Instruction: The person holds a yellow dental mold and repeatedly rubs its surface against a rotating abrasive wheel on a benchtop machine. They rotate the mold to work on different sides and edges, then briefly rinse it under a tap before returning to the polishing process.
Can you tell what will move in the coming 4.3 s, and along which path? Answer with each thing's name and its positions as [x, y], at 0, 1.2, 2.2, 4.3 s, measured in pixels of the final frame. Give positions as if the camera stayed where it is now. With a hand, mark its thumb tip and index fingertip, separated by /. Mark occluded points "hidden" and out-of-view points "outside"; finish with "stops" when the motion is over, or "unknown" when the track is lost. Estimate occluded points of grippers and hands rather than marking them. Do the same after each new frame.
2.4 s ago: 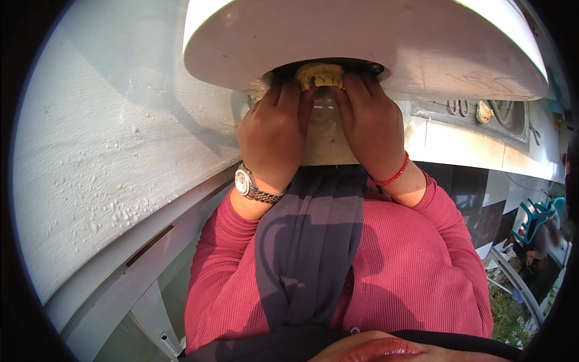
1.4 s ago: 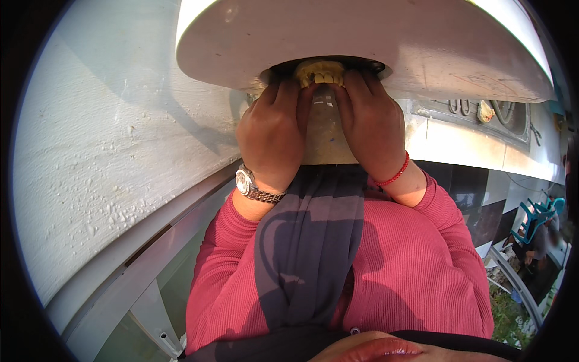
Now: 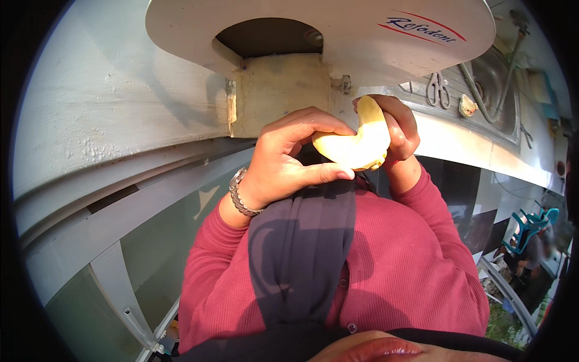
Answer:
yellow dental mold: [360, 145] [335, 110] [276, 68] [270, 62]
left hand: [347, 182]/[345, 131] [324, 135]/[321, 97] [261, 83]/[250, 78] unknown
right hand: [355, 122]/[368, 110] [350, 110]/[354, 86] [299, 78]/[304, 75] [285, 73]/[290, 59]

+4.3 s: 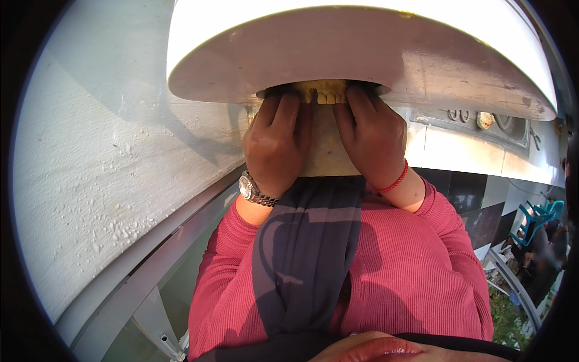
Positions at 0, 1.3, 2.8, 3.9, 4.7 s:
yellow dental mold: [322, 91] [340, 143] [450, 169] [329, 127] [317, 106]
right hand: [338, 104]/[345, 90] [359, 136]/[362, 113] [452, 148]/[473, 142] [352, 131]/[352, 112] [339, 115]/[347, 109]

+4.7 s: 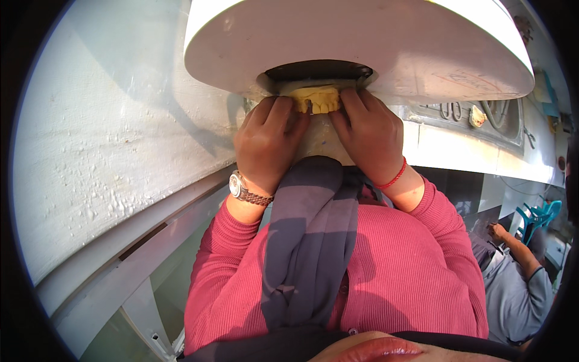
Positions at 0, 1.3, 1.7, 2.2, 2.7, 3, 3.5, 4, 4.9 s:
yellow dental mold: [316, 99] [318, 96] [323, 102] [324, 98] [324, 97] [324, 97] [324, 97] [323, 96] [359, 151]
left hand: [302, 113]/[290, 108] [303, 105]/[299, 101] [303, 106]/[303, 91] [305, 102]/[302, 86] [304, 101]/[302, 85] [303, 102]/[303, 85] [303, 101]/[304, 85] [301, 103]/[301, 90] [349, 158]/[321, 123]
right hand: [336, 107]/[343, 101] [335, 105]/[343, 104] [334, 105]/[339, 89] [333, 103]/[337, 84] [334, 104]/[338, 85] [334, 104]/[339, 87] [333, 104]/[338, 87] [332, 104]/[339, 87] [371, 138]/[376, 111]

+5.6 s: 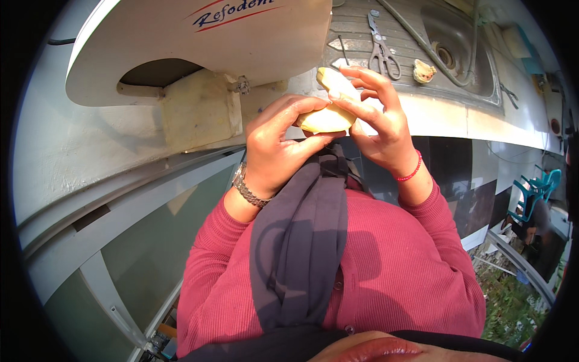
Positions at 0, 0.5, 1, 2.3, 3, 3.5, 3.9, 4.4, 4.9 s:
yellow dental mold: [331, 110] [379, 116] [353, 120] [200, 102] [199, 99] [198, 98] [194, 88] stops
left hand: [327, 133]/[321, 105] [366, 134]/[365, 107] [349, 150]/[337, 116] [191, 120]/[174, 100] [191, 116]/[177, 111] [190, 114]/[178, 113] [186, 103]/[176, 102] [190, 103]/[179, 99] [186, 98]/[178, 97]
right hand: [349, 122]/[329, 98] [389, 136]/[377, 83] [357, 104]/[368, 82] [221, 101]/[206, 80] [219, 102]/[217, 93] [217, 105]/[221, 101] [210, 93]/[214, 92] [213, 90]/[213, 84] [209, 88]/[208, 72]

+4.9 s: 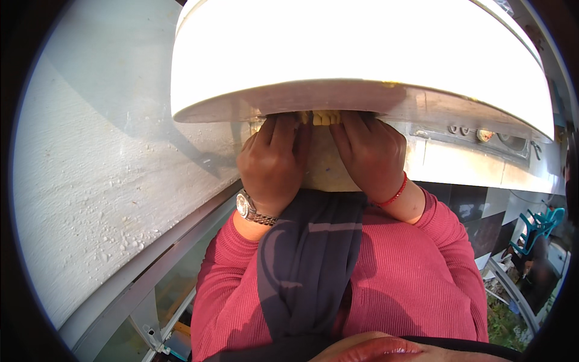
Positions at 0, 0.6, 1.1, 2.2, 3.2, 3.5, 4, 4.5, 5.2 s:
yellow dental mold: [322, 118] [323, 117] [324, 116] [324, 115] [323, 113] [321, 112] [343, 164] [429, 181] [474, 190]
left hand: [303, 124]/[295, 122] [302, 124]/[293, 121] [303, 123]/[295, 118] [303, 122]/[296, 116] [303, 122]/[291, 119] [304, 120]/[292, 123] [332, 175]/[310, 147] [422, 205]/[423, 178] [458, 200]/[470, 186]
right hand: [335, 122]/[341, 105] [335, 122]/[341, 107] [335, 122]/[343, 109] [336, 123]/[344, 112] [334, 122]/[343, 112] [334, 121]/[344, 112] [360, 159]/[367, 138] [435, 177]/[441, 153] [483, 165]/[485, 173]

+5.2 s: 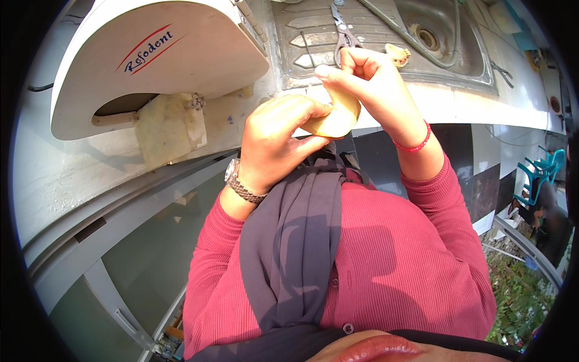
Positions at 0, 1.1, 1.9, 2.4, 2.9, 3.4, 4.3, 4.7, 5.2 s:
yellow dental mold: [337, 113] [308, 102] [209, 134] [158, 134] [146, 121] [148, 116] [155, 106] [155, 100] [155, 99]
left hand: [325, 135]/[322, 109] [321, 128]/[307, 104] [196, 165]/[200, 133] [140, 153]/[155, 132] [125, 130]/[145, 121] [128, 121]/[153, 118] [154, 119]/[147, 122] [154, 114]/[147, 117] [152, 113]/[147, 113]
right hand: [322, 73]/[348, 85] [314, 83]/[312, 55] [235, 124]/[219, 94] [182, 129]/[177, 121] [168, 125]/[168, 118] [157, 123]/[165, 116] [169, 110]/[168, 102] [169, 105]/[170, 99] [168, 103]/[168, 95]

